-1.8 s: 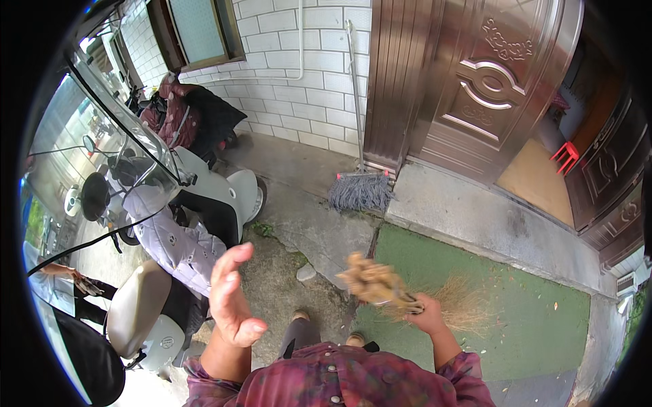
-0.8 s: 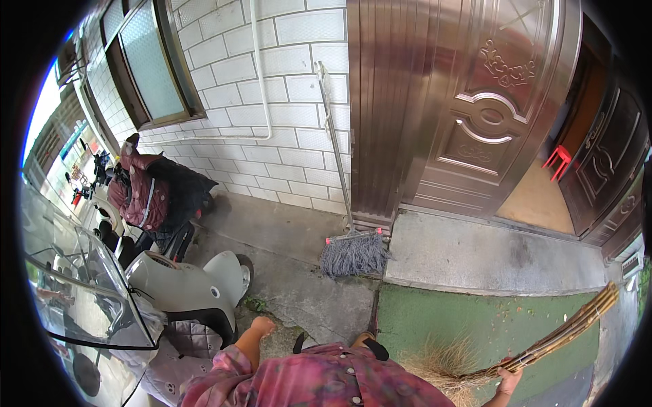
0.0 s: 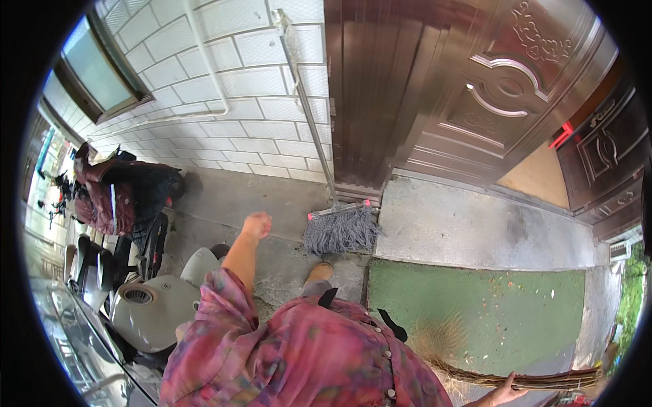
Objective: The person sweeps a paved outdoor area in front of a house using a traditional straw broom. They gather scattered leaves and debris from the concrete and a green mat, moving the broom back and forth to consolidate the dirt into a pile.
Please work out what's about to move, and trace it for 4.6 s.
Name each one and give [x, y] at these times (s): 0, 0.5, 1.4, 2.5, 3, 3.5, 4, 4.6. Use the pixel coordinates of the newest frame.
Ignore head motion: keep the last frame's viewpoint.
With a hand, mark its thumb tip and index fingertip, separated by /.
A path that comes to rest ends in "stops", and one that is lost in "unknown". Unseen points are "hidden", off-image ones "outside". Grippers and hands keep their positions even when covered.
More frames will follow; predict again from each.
bamboo straw broom: [499, 382] [435, 387] [444, 371] [435, 378] outside outside outside outside
gray string mop with metal handle: [332, 188] [334, 178] [268, 162] [291, 209] hidden hidden hidden hidden
left hand: [269, 218]/[267, 214] [309, 104]/[303, 102] [190, 31]/[188, 44] [266, 115]/[260, 114] [373, 257]/[372, 255] [462, 372]/[470, 367] outside outside
right hand: [514, 372]/[528, 378] [437, 399]/[460, 406] [453, 377]/[471, 380] [425, 371]/[442, 379] outside unknown

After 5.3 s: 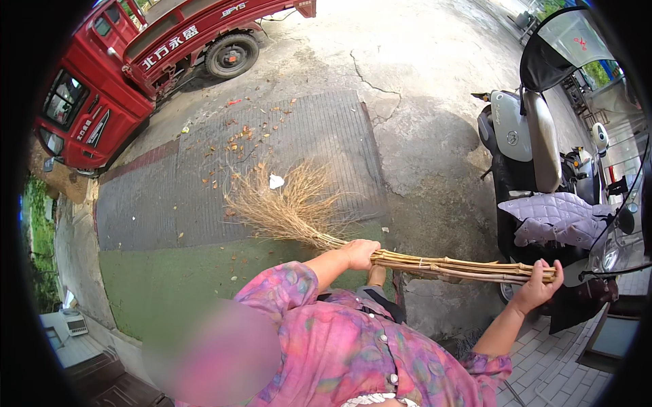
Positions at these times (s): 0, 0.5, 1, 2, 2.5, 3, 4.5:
bamboo straw broom: [362, 253] [215, 241] [330, 150] [315, 46] [283, 77] [194, 84] [203, 35]
left hand: [367, 265]/[372, 254] [222, 250]/[220, 239] [353, 170]/[357, 159] [344, 50]/[350, 38] [296, 108]/[301, 103] [200, 116]/[199, 106] [208, 50]/[210, 48]
right hand: [536, 266]/[551, 262] [394, 196]/[401, 193] [588, 200]/[589, 192] unknown

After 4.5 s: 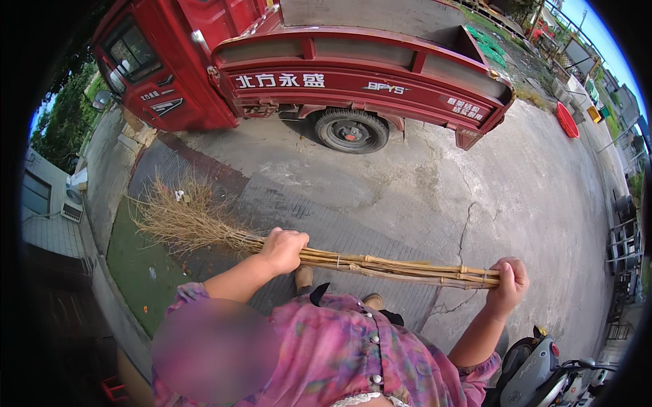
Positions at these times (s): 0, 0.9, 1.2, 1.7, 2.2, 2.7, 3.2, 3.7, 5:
bamboo straw broom: [290, 252] [229, 204] [218, 160] [251, 130] [245, 150] [188, 153] [226, 119] [150, 155] [157, 139]
left hand: [296, 250]/[300, 248] [239, 211]/[242, 210] [234, 179]/[238, 176] [279, 150]/[282, 147] [264, 174]/[269, 165] [206, 168]/[207, 162] [250, 134]/[253, 132] [162, 164]/[166, 161] [171, 143]/[173, 143]
right hand: [503, 266]/[499, 272] [355, 188]/[357, 194] [391, 127]/[396, 137] [265, 130]/[264, 132] [294, 114]/[294, 118] [264, 107]/[274, 105] [212, 92]/[218, 96] [185, 123]/[187, 125] [160, 112]/[165, 118]

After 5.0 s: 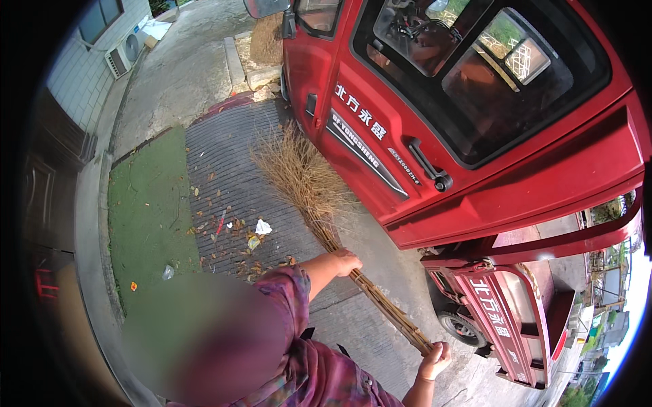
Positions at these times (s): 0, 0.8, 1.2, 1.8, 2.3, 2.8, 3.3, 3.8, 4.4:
bamboo straw broom: [344, 263] [289, 210] [275, 310] [280, 345] outside outside [339, 394] outside outside
left hand: [351, 268]/[354, 269] [304, 220]/[295, 188] [375, 289]/[320, 259] outside outside unknown
right hand: [439, 343]/[431, 349] [373, 174]/[389, 172] [315, 254]/[302, 225] [284, 285]/[270, 271] outside outside [340, 357]/[326, 360] outside outside

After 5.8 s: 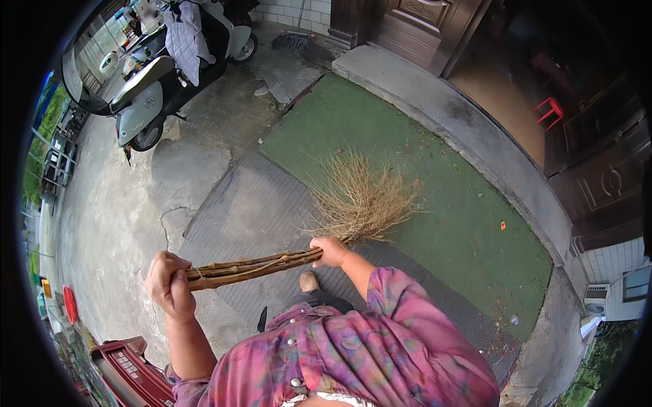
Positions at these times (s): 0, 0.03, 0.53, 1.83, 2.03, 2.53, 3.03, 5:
bamboo straw broom: [321, 252] [330, 258] [378, 255] [462, 232] [428, 164] [338, 67] [407, 132] [413, 16]
left hand: [186, 274]/[186, 272] [193, 256]/[195, 255] [228, 197]/[233, 200] [346, 156]/[349, 161] [246, 100]/[251, 107] [261, 32]/[256, 38] [329, 76]/[329, 79] outside
right hand: [316, 267]/[315, 250] [323, 271]/[324, 255] [371, 273]/[380, 260] [443, 253]/[449, 243] [406, 191]/[409, 179] [326, 104]/[324, 93] [401, 165]/[408, 161] [393, 27]/[396, 21]

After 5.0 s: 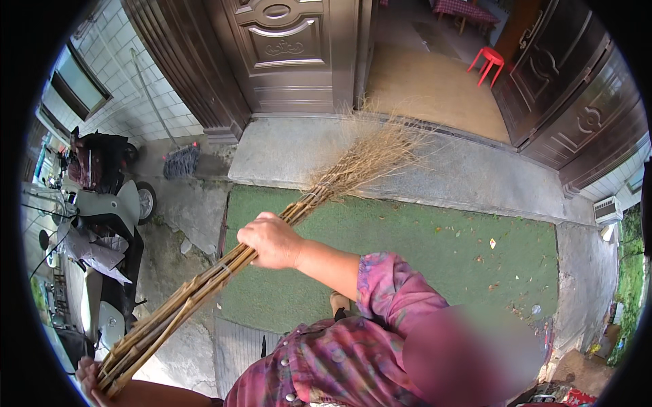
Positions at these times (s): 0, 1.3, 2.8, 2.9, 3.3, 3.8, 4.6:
bamboo straw broom: [270, 234] [218, 381] [432, 347] [451, 336] [487, 339] [474, 234] [536, 264]
right hand: [257, 256]/[253, 243] [227, 371]/[212, 367] [410, 343]/[404, 335] [433, 333]/[429, 324] [473, 336]/[471, 330] [418, 248]/[419, 243] [521, 273]/[521, 269]

